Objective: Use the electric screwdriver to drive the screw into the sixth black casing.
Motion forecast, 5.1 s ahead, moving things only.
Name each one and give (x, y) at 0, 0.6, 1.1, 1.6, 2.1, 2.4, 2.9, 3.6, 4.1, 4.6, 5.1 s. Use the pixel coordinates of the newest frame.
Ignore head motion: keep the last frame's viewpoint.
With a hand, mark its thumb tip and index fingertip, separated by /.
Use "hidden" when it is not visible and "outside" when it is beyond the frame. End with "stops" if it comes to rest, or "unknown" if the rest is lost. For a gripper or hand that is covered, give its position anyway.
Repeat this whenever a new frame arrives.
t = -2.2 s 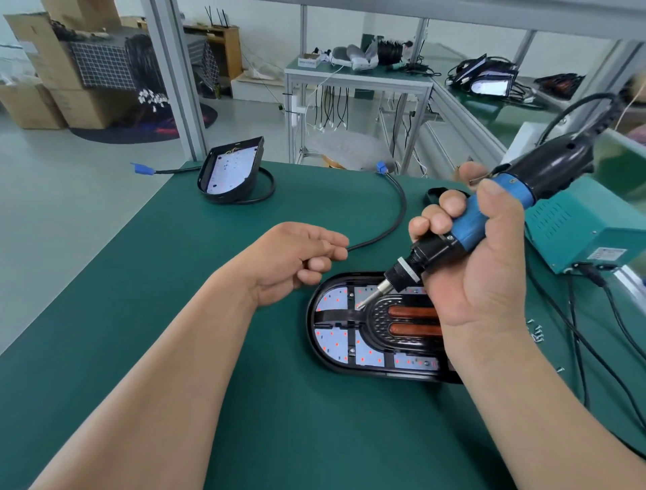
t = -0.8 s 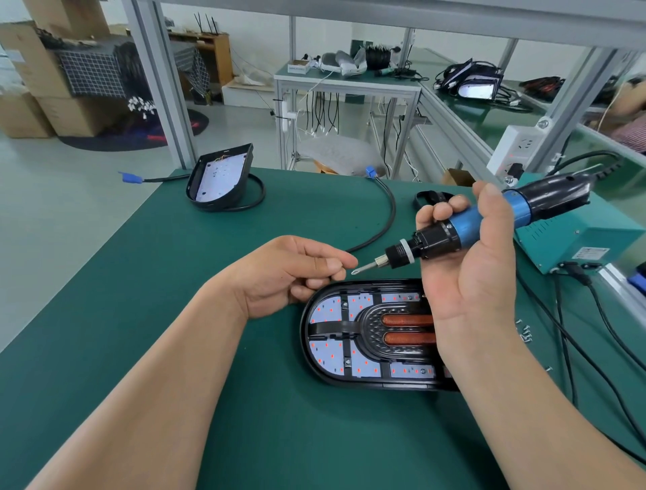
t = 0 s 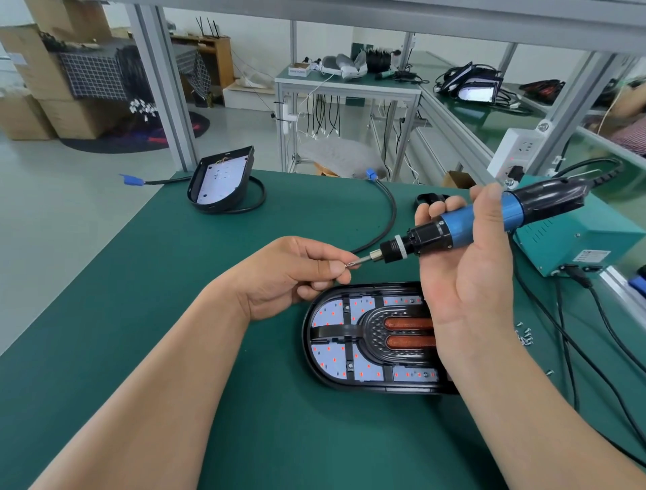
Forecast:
blue and black electric screwdriver: (472, 223) (473, 222) (474, 220) (471, 221) (473, 225) (480, 224) (478, 224) (491, 222) (535, 230) (549, 248) (571, 235)
black lamp casing with orange-striped cover: (378, 336) (378, 336) (378, 336) (378, 336) (378, 336) (378, 336) (378, 336) (378, 336) (383, 335) (371, 316) (370, 317)
small silver screw: (346, 266) (349, 267) (350, 266) (352, 263) (355, 264) (352, 258) (356, 258) (359, 252) (404, 252) (425, 309) (439, 336)
left hand: (340, 273)/(357, 268) (344, 274)/(348, 266) (348, 273)/(352, 267) (344, 269)/(353, 262) (347, 268)/(354, 262) (341, 256)/(356, 258) (351, 266)/(354, 271) (344, 264)/(356, 271) (359, 293)/(358, 289) (348, 278)/(348, 278) (359, 287)/(351, 283)
right hand: (483, 189)/(468, 198) (483, 187)/(467, 197) (481, 184)/(468, 193) (473, 190)/(463, 199) (463, 198)/(455, 207) (477, 198)/(463, 206) (474, 198)/(463, 206) (486, 194)/(475, 201) (537, 201)/(524, 208) (538, 215)/(533, 220) (540, 215)/(535, 200)

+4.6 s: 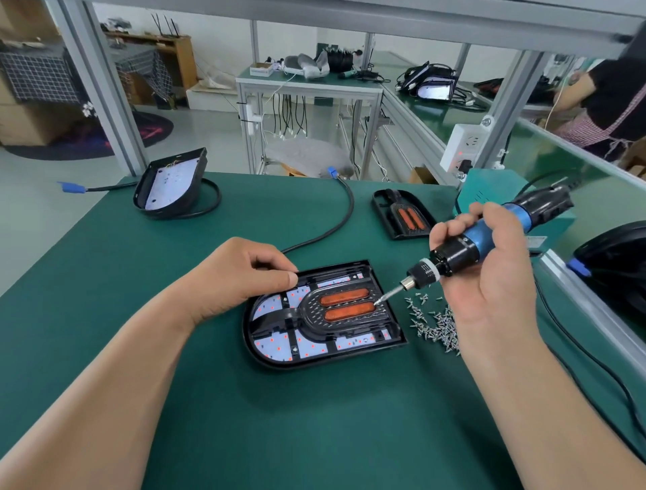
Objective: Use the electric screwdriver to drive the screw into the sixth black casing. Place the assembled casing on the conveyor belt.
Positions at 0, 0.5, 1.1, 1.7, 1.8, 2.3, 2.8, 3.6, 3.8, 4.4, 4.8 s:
blue and black electric screwdriver: (485, 236) (497, 223) (487, 219) (480, 220) (478, 222) (490, 217) (561, 202) (519, 248) (502, 260) (493, 265) (488, 254)
black lamp casing with orange-striped cover: (323, 314) (324, 315) (323, 314) (326, 316) (326, 316) (325, 316) (322, 316) (321, 317) (320, 316) (318, 310) (319, 301)
small silver screw: (376, 303) (386, 328) (382, 333) (380, 337) (380, 338) hidden hidden hidden hidden hidden hidden
left hand: (296, 278)/(298, 277) (308, 286)/(302, 283) (306, 285)/(300, 287) (305, 286)/(294, 292) (305, 286)/(294, 292) (307, 286)/(298, 288) (306, 283)/(296, 288) (307, 284)/(298, 287) (305, 284)/(299, 286) (301, 282)/(292, 266) (305, 267)/(280, 271)
right hand: (473, 205)/(470, 211) (470, 205)/(466, 191) (451, 216)/(448, 192) (436, 230)/(440, 211) (434, 234)/(436, 211) (490, 189)/(445, 186) (573, 171)/(533, 178) (491, 247)/(504, 256) (478, 265)/(507, 271) (469, 273)/(504, 267) (461, 247)/(483, 235)

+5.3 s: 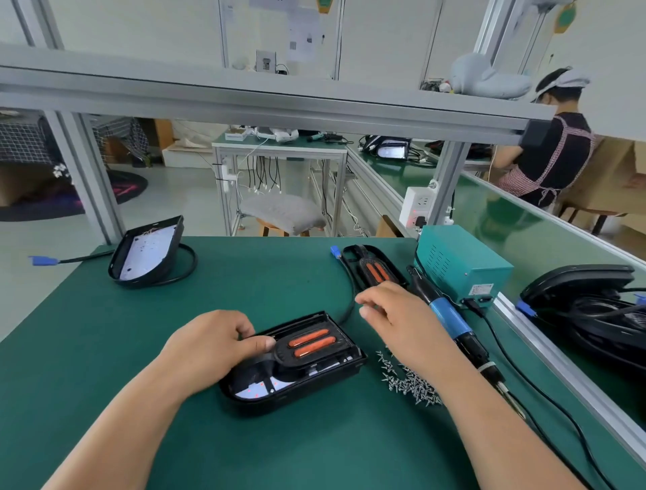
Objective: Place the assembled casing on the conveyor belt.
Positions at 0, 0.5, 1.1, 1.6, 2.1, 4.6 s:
black lamp casing with orange-striped cover: (293, 362) (292, 366) (291, 362) (292, 358) (308, 340) (639, 284)
left hand: (274, 334)/(240, 346) (273, 339)/(242, 351) (270, 332)/(246, 342) (276, 327)/(255, 333) (246, 289)/(247, 318) unknown
right hand: (364, 306)/(356, 299) (342, 309)/(355, 319) (343, 311)/(319, 305) (325, 326)/(322, 306) (349, 307)/(338, 302) outside

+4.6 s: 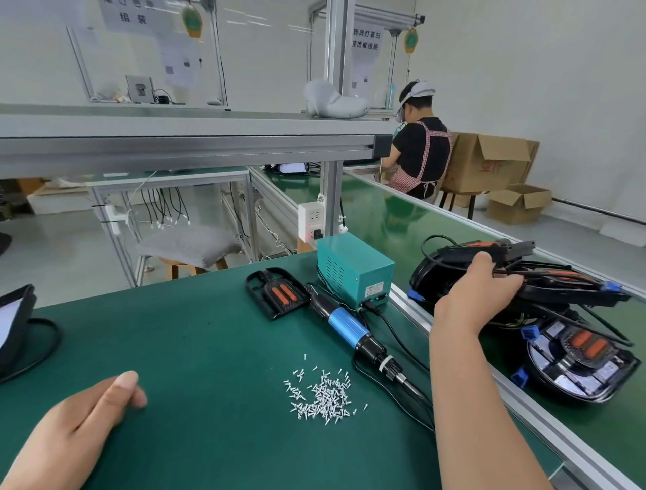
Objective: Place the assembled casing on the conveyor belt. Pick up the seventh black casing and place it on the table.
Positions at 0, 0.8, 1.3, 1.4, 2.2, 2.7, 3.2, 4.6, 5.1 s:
black lamp casing with white LED board: (10, 325) (10, 325) (10, 325) (10, 325) (10, 325) (10, 325) (10, 325) (153, 362) (187, 389)

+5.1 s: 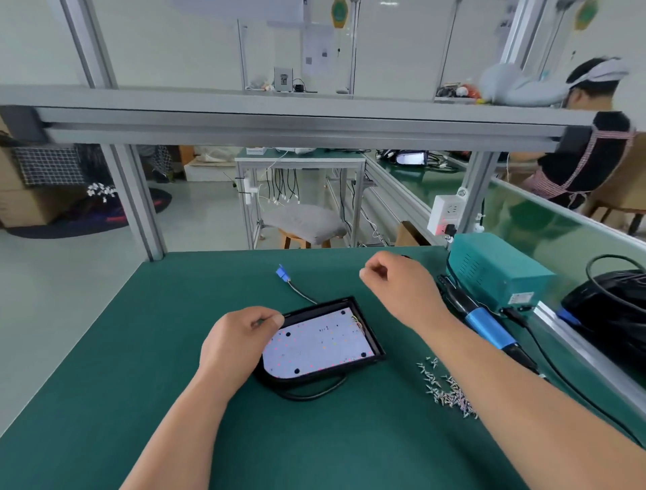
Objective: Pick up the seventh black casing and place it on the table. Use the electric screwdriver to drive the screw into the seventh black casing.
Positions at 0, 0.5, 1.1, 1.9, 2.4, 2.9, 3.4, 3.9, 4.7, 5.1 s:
blue and black electric screwdriver: (493, 330) (493, 330) (493, 330) (493, 330) (493, 330) (491, 329) (490, 328) (487, 308) (470, 288) (431, 309)
black lamp casing with white LED board: (319, 343) (326, 354) (337, 365) (333, 369) (345, 387) (350, 384) stops
black cover with two orange strips: (398, 275) (392, 272) (369, 273) (338, 358) (348, 376) (354, 371) stops
left hand: (275, 316)/(281, 314) (285, 321)/(292, 321) (296, 324)/(299, 331) (289, 309)/(298, 332) (310, 344)/(303, 356) (292, 318)/(303, 325) (267, 325)/(280, 312) (271, 312)/(278, 309) (301, 320)/(307, 333) (306, 325)/(310, 340)
right hand: (363, 270)/(369, 278) (402, 280)/(412, 280) (381, 287)/(378, 266) (367, 372)/(338, 336) (374, 397)/(348, 360) (416, 310)/(420, 308) (469, 340)/(496, 318) (475, 317)/(496, 323) (461, 265)/(447, 267) (431, 278)/(417, 289)

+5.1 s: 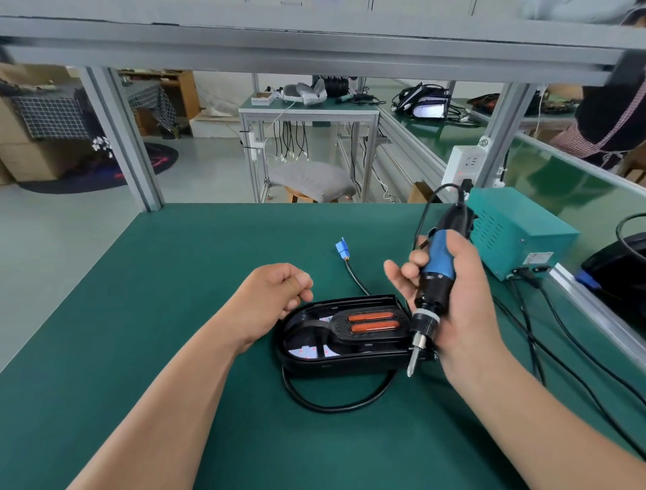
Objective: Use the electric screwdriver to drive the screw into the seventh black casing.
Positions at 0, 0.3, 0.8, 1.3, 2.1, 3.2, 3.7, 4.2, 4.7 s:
blue and black electric screwdriver: (438, 265) (431, 271) (415, 285) (452, 258) (431, 251) (425, 250) (426, 250) (425, 247) (417, 251)
black lamp casing with white LED board: (351, 339) (350, 346) (328, 383) stops
black cover with two orange strips: (356, 327) (355, 334) (335, 369) stops
left hand: (304, 278)/(308, 293) (305, 284)/(309, 301) (317, 300)/(319, 312) (323, 301)/(336, 303) (325, 312)/(337, 308) (329, 316)/(336, 311) (326, 314)/(335, 307) stops
right hand: (441, 231)/(425, 243) (426, 241)/(410, 255) (407, 252)/(396, 263) (463, 222)/(443, 235) (428, 220)/(426, 226) (422, 219)/(422, 226) (427, 219)/(424, 229) (434, 214)/(422, 224) (406, 233)/(411, 234)

